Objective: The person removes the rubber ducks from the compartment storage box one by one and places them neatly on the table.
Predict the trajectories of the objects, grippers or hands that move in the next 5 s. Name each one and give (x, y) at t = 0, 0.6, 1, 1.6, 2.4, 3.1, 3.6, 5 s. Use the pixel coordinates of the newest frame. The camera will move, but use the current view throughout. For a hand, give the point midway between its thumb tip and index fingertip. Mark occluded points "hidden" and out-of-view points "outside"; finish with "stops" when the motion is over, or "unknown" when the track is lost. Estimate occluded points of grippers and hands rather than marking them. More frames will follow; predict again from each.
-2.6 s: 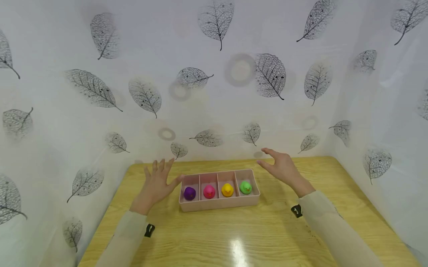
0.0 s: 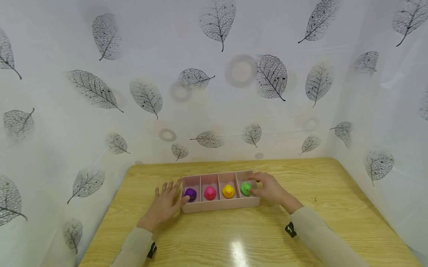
green rubber duck: (246, 189) (246, 189) (246, 189) (246, 188) (247, 188) (246, 185) (248, 180) (262, 173)
right hand: (248, 185) (246, 187) (245, 187) (245, 188) (245, 190) (244, 185) (248, 180) (263, 173)

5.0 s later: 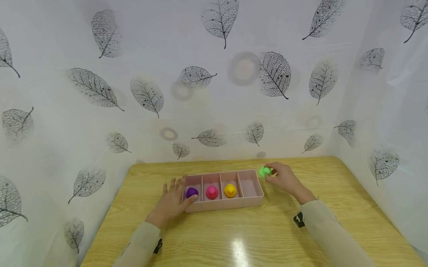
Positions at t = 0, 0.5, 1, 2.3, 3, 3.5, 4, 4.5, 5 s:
green rubber duck: (264, 173) (268, 176) (273, 177) stops
right hand: (265, 172) (268, 176) (272, 177) (273, 171) (253, 175) (241, 180) (233, 189) (231, 189) (229, 190)

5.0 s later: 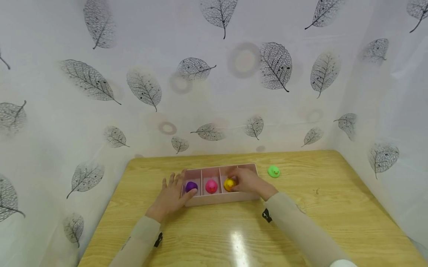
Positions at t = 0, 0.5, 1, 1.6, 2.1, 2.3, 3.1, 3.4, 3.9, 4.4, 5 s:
yellow rubber duck: (229, 185) (229, 184) (229, 183) (230, 178) (234, 170) (237, 170) (254, 163) (263, 161) (275, 160) (283, 162) (286, 165)
right hand: (229, 184) (227, 184) (227, 184) (228, 178) (234, 172) (236, 171) (252, 163) (262, 160) (275, 159) (284, 161) (287, 164)

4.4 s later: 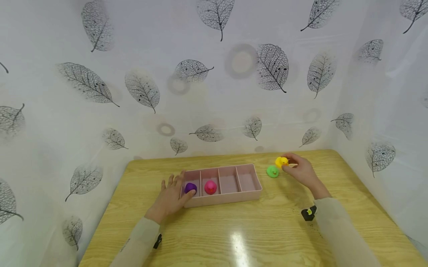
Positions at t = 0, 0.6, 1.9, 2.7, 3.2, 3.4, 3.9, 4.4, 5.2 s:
right hand: (282, 161) (286, 164) (286, 168) (285, 161) (264, 157) (257, 160) (242, 165) (231, 169) (217, 177)

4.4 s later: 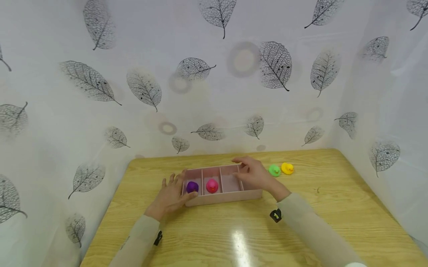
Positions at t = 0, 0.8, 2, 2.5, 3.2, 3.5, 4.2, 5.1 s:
pink rubber duck: (212, 186) (212, 186) (212, 186) (212, 185) (212, 185) (211, 184) (214, 175) (229, 165)
right hand: (233, 168) (219, 176) (212, 185) (211, 187) (210, 186) (210, 186) (213, 177) (227, 167)

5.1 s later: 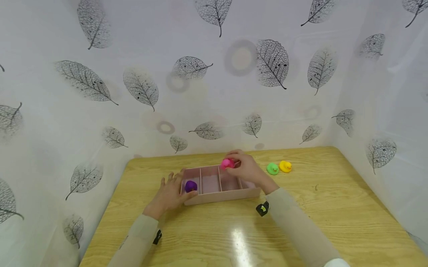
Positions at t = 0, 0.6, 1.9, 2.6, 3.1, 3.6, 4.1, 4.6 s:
pink rubber duck: (227, 164) (240, 160) (275, 154) (290, 155) (297, 156) (299, 160) (297, 163) (296, 164)
right hand: (225, 166) (237, 162) (272, 154) (290, 154) (298, 155) (299, 159) (297, 162) (297, 163)

